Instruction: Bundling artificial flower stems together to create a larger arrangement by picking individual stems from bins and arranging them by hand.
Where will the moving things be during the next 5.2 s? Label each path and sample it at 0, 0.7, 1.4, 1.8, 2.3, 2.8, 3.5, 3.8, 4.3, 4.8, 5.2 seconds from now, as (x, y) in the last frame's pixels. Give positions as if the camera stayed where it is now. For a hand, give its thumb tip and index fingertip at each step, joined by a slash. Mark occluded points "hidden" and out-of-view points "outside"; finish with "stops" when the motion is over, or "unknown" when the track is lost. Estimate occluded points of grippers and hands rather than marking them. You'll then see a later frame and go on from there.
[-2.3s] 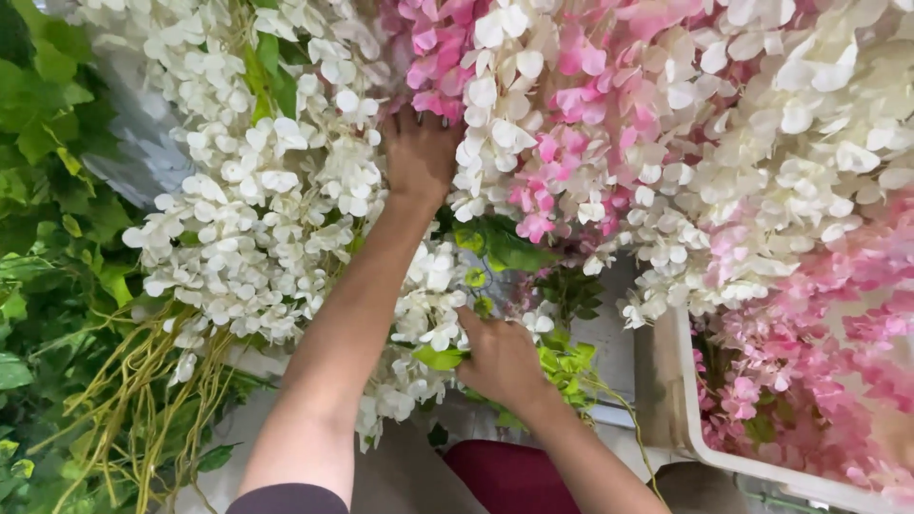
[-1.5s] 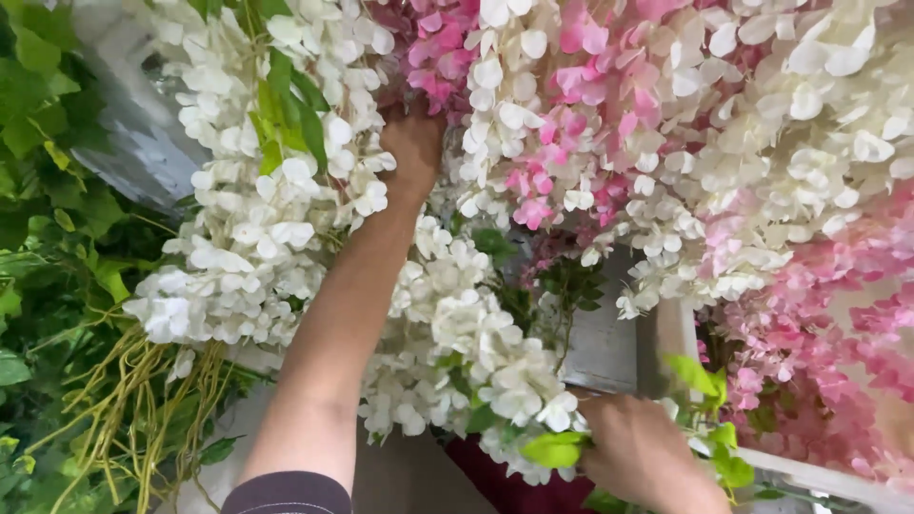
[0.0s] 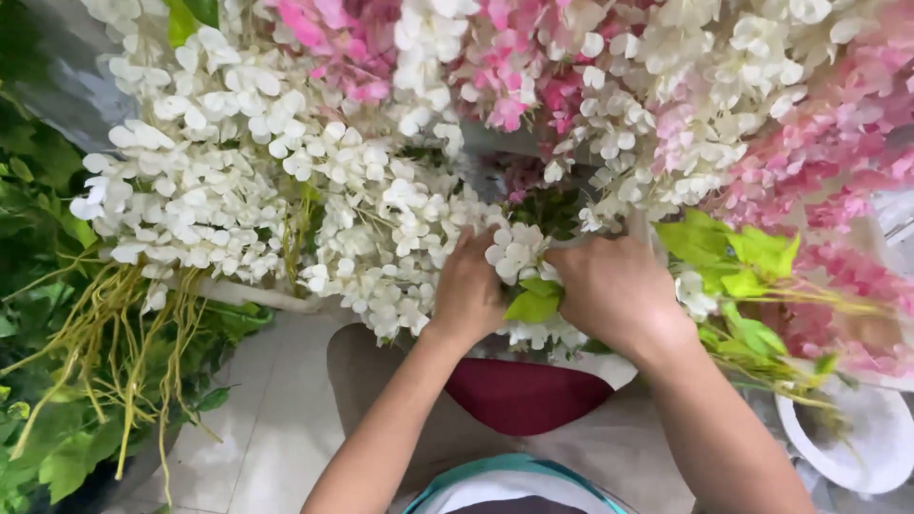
bunch of white artificial wisteria stems: (526, 271) (502, 342) (512, 324) (504, 323) (513, 316) (535, 315) (529, 309) (518, 297) (530, 315) (547, 337) (561, 325)
left hand: (514, 276)/(520, 232) (495, 339)/(501, 332) (468, 271)/(463, 256) (443, 252)/(446, 252) (454, 241)/(447, 241) (487, 291)/(510, 271) (467, 234)/(462, 237) (392, 199)/(389, 202) (489, 259)/(502, 240) (537, 338)/(529, 269) (516, 286)/(497, 239)
right hand: (590, 294)/(567, 281) (531, 388)/(521, 296) (563, 358)/(557, 315) (559, 360)/(560, 342) (562, 368)/(576, 334) (568, 351)/(579, 309) (585, 351)/(584, 287) (590, 352)/(580, 324) (583, 347)/(579, 303) (608, 363)/(603, 356) (630, 361)/(632, 362)

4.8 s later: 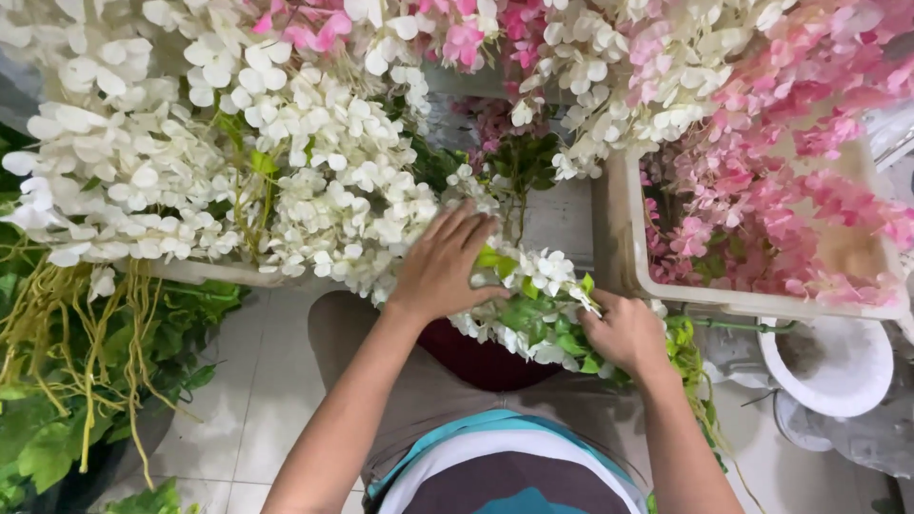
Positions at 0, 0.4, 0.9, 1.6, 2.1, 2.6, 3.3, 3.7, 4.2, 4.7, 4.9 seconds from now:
bunch of white artificial wisteria stems: (526, 293) (539, 280) (550, 265) (698, 264) (570, 241) (498, 291) (483, 263) (468, 251) (476, 255) (503, 284) (500, 283)
left hand: (512, 295)/(500, 222) (485, 242)/(463, 192) (538, 299)/(520, 197) (375, 191)/(363, 188) (558, 320)/(586, 206) (487, 298)/(492, 282) (434, 245)/(438, 207) (515, 282)/(535, 278) (491, 270)/(526, 270) (515, 279)/(501, 273) (530, 299)/(517, 288)
right hand: (589, 314)/(585, 307) (613, 310)/(615, 311) (606, 295)/(609, 295) (814, 312)/(820, 338) (580, 273)/(593, 246) (523, 292)/(516, 254) (543, 328)/(544, 310) (542, 300)/(551, 269) (550, 292)/(552, 249) (608, 300)/(576, 288) (605, 290)/(575, 278)

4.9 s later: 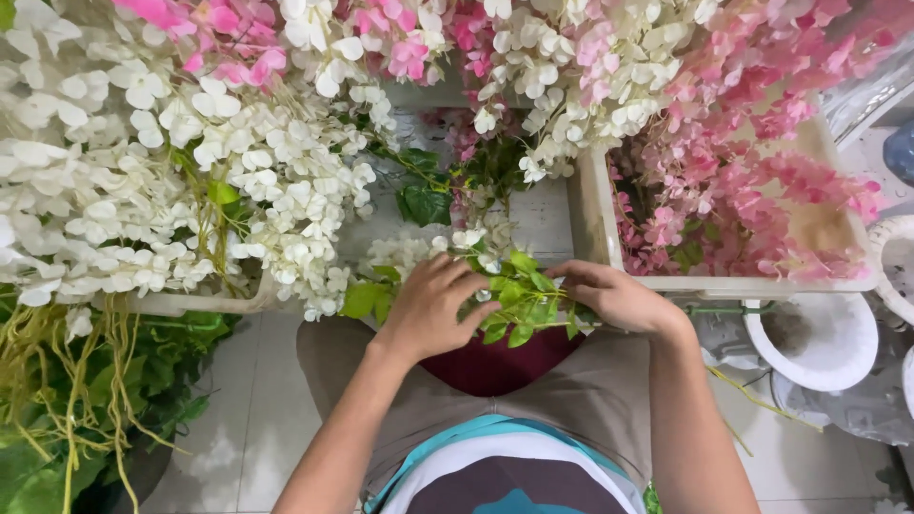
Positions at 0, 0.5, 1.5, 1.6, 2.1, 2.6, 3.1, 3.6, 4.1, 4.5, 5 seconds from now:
bunch of white artificial wisteria stems: (471, 288) (457, 263) (443, 298) (442, 297) (441, 292) (439, 290) (432, 295) (428, 295) stops
left hand: (501, 303)/(488, 293) (517, 337)/(502, 333) (536, 328)/(527, 330) (519, 322)/(516, 328) (497, 301)/(493, 309) (456, 291)/(448, 315) (467, 304)/(464, 318) (535, 292)/(534, 296) (547, 256)/(541, 255) (553, 258)/(510, 208) (518, 246)/(524, 220)
right hand: (575, 287)/(546, 277) (577, 264)/(549, 247) (525, 302)/(510, 270) (534, 290)/(521, 268) (556, 276)/(542, 279) (543, 267)/(513, 252) (558, 236)/(542, 235) (522, 234)/(512, 235) (543, 232)/(536, 228) (517, 240)/(518, 242) (524, 252)/(506, 251)

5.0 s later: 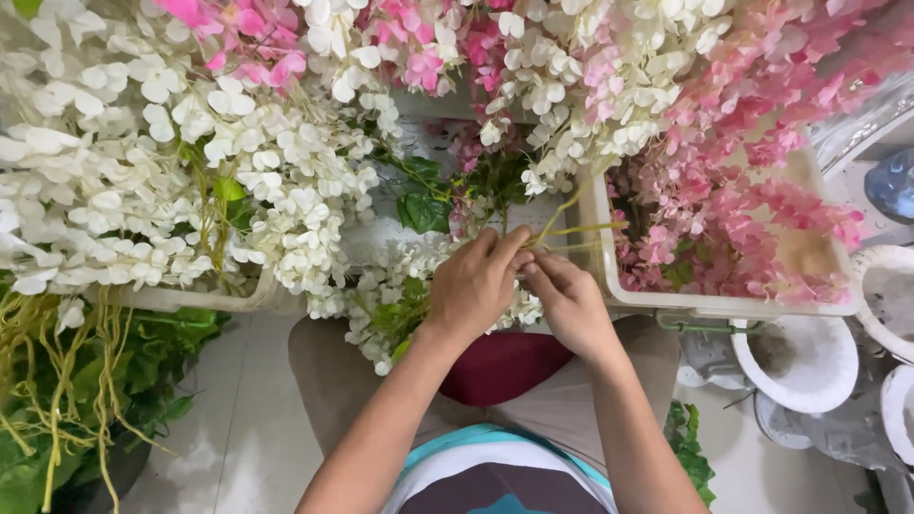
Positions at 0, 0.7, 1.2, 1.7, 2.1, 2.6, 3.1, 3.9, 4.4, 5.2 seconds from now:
bunch of white artificial wisteria stems: (428, 297) (428, 292) (432, 288) (430, 278) (441, 270) (455, 270) (504, 280) (486, 279) (479, 282) (495, 273)
left hand: (522, 256)/(529, 231) (536, 290)/(526, 275) (463, 301)/(481, 269) (504, 275)/(538, 239) (449, 285)/(462, 238) (518, 279)/(548, 268) (492, 284)/(480, 238) (469, 259)/(463, 266) (467, 268)/(513, 238) (483, 235)/(472, 228)
right hand: (528, 262)/(510, 260) (549, 294)/(545, 275) (579, 273)/(585, 260) (552, 292)/(549, 274) (571, 304)/(566, 297) (523, 328)/(544, 300) (581, 321)/(577, 324) (535, 340)/(579, 262) (519, 313)/(517, 277) (555, 311)/(567, 319)

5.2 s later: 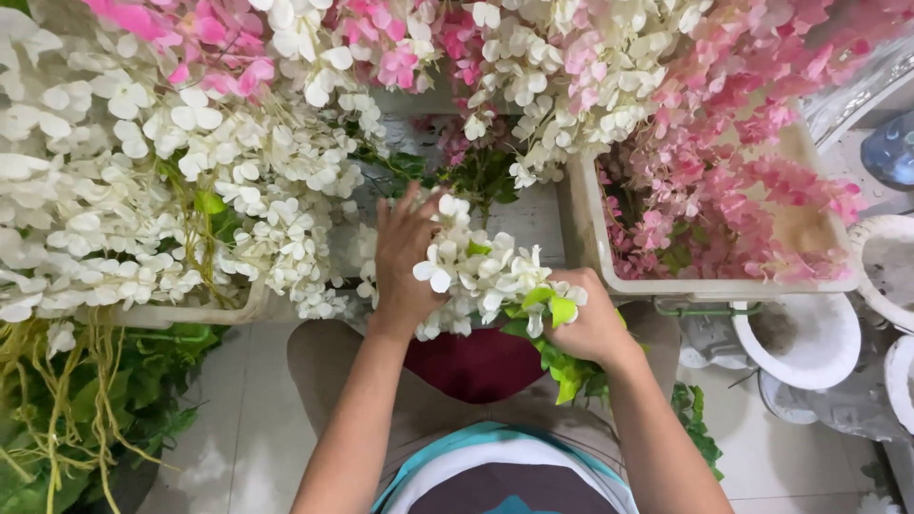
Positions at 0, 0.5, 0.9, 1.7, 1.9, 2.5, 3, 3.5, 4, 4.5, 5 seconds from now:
bunch of white artificial wisteria stems: (486, 274) (482, 264) (497, 281) (491, 271) (473, 263) (463, 265) (462, 270) (483, 249) (464, 265) (438, 235) (455, 217)
left hand: (470, 237)/(458, 230) (453, 243)/(455, 219) (489, 314)/(473, 249) (527, 247)/(502, 237) (513, 222)/(487, 239) (459, 221)/(458, 219) (427, 214)/(449, 209) (530, 299)/(466, 276) (503, 328)/(456, 303) (466, 255)/(420, 242) (481, 231)/(444, 235)
right hand: (549, 308)/(562, 315) (565, 295)/(566, 298) (566, 288)/(562, 273) (503, 272)/(538, 203) (492, 286)/(519, 217) (463, 323)/(479, 263) (451, 319)/(474, 248) (468, 273)/(475, 259) (439, 275)/(460, 273) (440, 320)/(471, 284) (456, 291)/(491, 255)

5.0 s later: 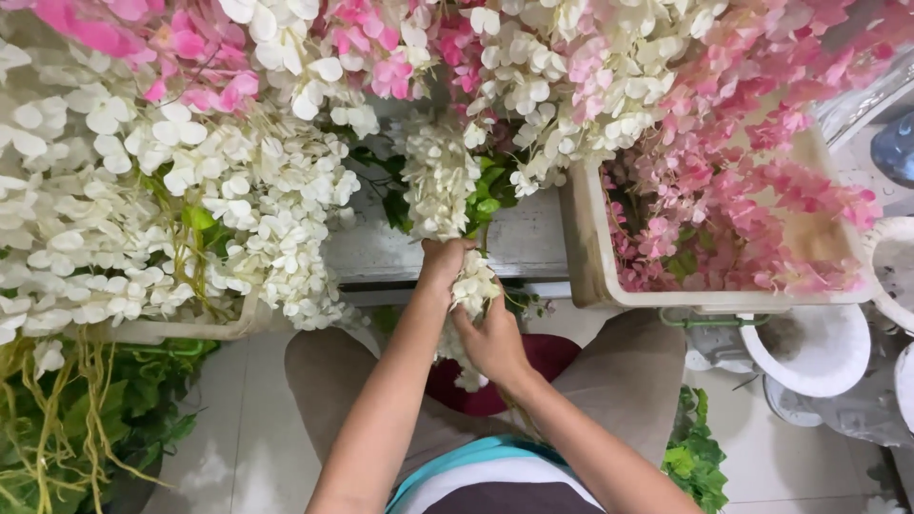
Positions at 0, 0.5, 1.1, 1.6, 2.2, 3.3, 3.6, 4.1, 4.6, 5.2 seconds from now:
bunch of white artificial wisteria stems: (450, 228) (462, 220) (431, 191) (398, 203) (425, 204) (445, 209) (440, 214) (439, 212) (436, 236) (454, 224)
pink flower stem with dark leaves: (496, 174) (496, 174) (496, 174) (479, 165) (504, 178) hidden hidden hidden hidden hidden
left hand: (477, 242)/(440, 244) (473, 214)/(424, 211) (431, 175)/(388, 170) (404, 207)/(357, 201) (433, 205)/(394, 195) (469, 213)/(411, 215) (447, 224)/(404, 209) (453, 217)/(401, 213) (450, 256)/(400, 248) (477, 225)/(422, 225)
right hand: (450, 309)/(487, 270) (469, 289)/(478, 301) (446, 257)/(457, 240) (441, 217)/(490, 203) (503, 234)/(521, 220) (463, 281)/(464, 236) (479, 262)/(484, 227) (472, 255)/(467, 277) (432, 295)/(464, 301) (463, 286)/(460, 288)

